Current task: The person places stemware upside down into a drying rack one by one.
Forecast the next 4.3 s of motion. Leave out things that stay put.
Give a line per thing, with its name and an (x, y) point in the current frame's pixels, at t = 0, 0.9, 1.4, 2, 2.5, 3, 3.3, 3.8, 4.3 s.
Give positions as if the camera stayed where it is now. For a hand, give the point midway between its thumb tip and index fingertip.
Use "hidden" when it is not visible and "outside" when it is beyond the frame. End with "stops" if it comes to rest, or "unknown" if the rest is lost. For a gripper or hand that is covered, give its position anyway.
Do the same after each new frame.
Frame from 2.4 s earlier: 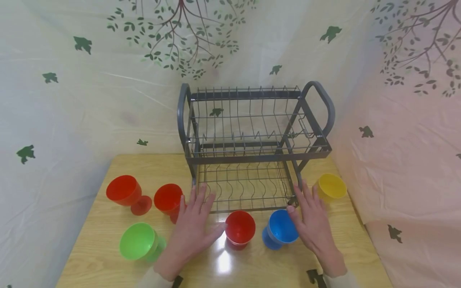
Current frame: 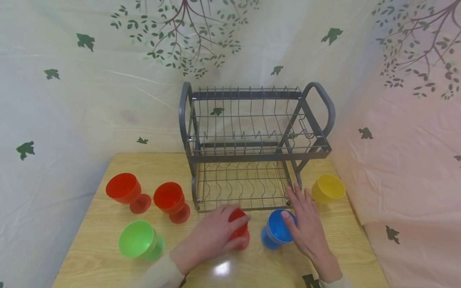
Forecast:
red plastic wine glass: (238, 228) (223, 222) (221, 217) (227, 208) (227, 199) (232, 193) (234, 193) (236, 191) (240, 189)
left hand: (249, 228) (224, 218) (211, 210) (201, 197) (196, 189) (203, 184) (206, 183) (208, 182) (214, 181)
right hand: (286, 200) (282, 199) (281, 198) (287, 196) (287, 192) (273, 189) (263, 189) (249, 187) (251, 188)

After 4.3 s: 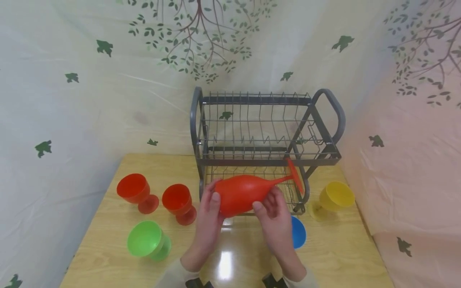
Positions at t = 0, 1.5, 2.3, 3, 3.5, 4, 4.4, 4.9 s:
red plastic wine glass: (249, 193) (320, 169) (344, 109) (325, 102) (316, 108) (311, 112) stops
left hand: (222, 184) (210, 171) stops
right hand: (259, 192) (326, 169) (349, 107) (328, 99) (320, 104) (315, 107) (312, 107) (321, 102)

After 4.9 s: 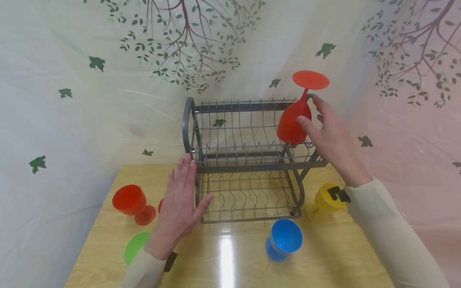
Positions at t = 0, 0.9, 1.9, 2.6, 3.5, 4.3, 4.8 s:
blue plastic wine glass: (284, 239) (284, 239) (284, 239) (284, 239) (284, 239) (283, 234) (278, 225)
left hand: (203, 178) (199, 184) (207, 210) (218, 217) (221, 220) stops
right hand: (307, 107) (340, 140) (312, 200) (299, 218) (290, 232) (288, 231) (282, 223)

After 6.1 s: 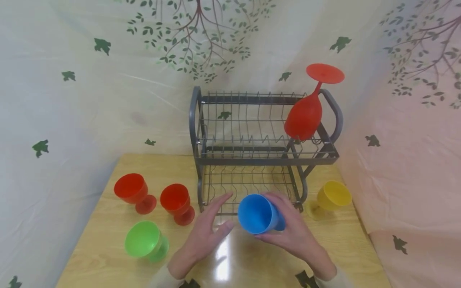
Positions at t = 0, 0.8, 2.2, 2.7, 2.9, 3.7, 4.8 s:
blue plastic wine glass: (261, 214) (250, 214) (250, 206) (247, 202) (245, 202) (244, 197) (248, 197)
left hand: (234, 205) (239, 209) (230, 205) (221, 202) (219, 202) (217, 196) (222, 197)
right hand: (259, 215) (244, 217) (257, 210) (286, 197) (289, 193) (280, 195) (257, 197)

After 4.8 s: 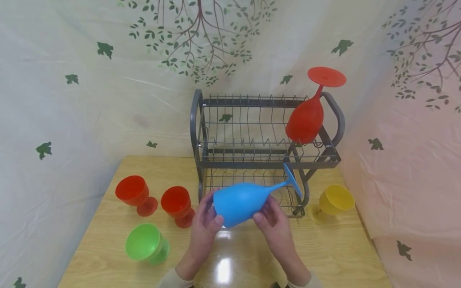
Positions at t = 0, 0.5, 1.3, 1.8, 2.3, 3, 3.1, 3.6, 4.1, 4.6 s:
blue plastic wine glass: (249, 201) (252, 201) (267, 193) (286, 178) (304, 154) (309, 117) (305, 114) (293, 103) (274, 110) (268, 114)
left hand: (222, 200) (224, 199) (204, 182) (209, 176) stops
right hand: (258, 200) (258, 201) (273, 194) (292, 180) (309, 157) (311, 119) (308, 115) (296, 104) (278, 109) (273, 112)

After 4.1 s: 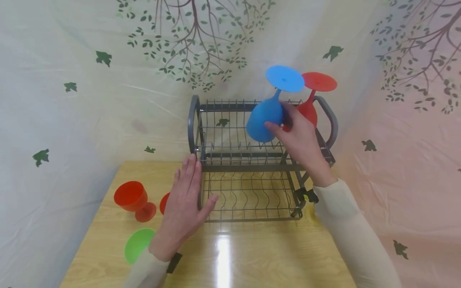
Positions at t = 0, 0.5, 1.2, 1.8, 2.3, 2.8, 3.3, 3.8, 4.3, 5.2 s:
yellow plastic wine glass: (312, 214) (312, 214) (312, 214) (312, 214) (312, 214) (312, 214) (312, 214) (312, 214) (330, 201) (338, 203)
right hand: (273, 113) (268, 116) (274, 114) (314, 134) (351, 160) (356, 181) (353, 193) (345, 201) (337, 202) (343, 205)

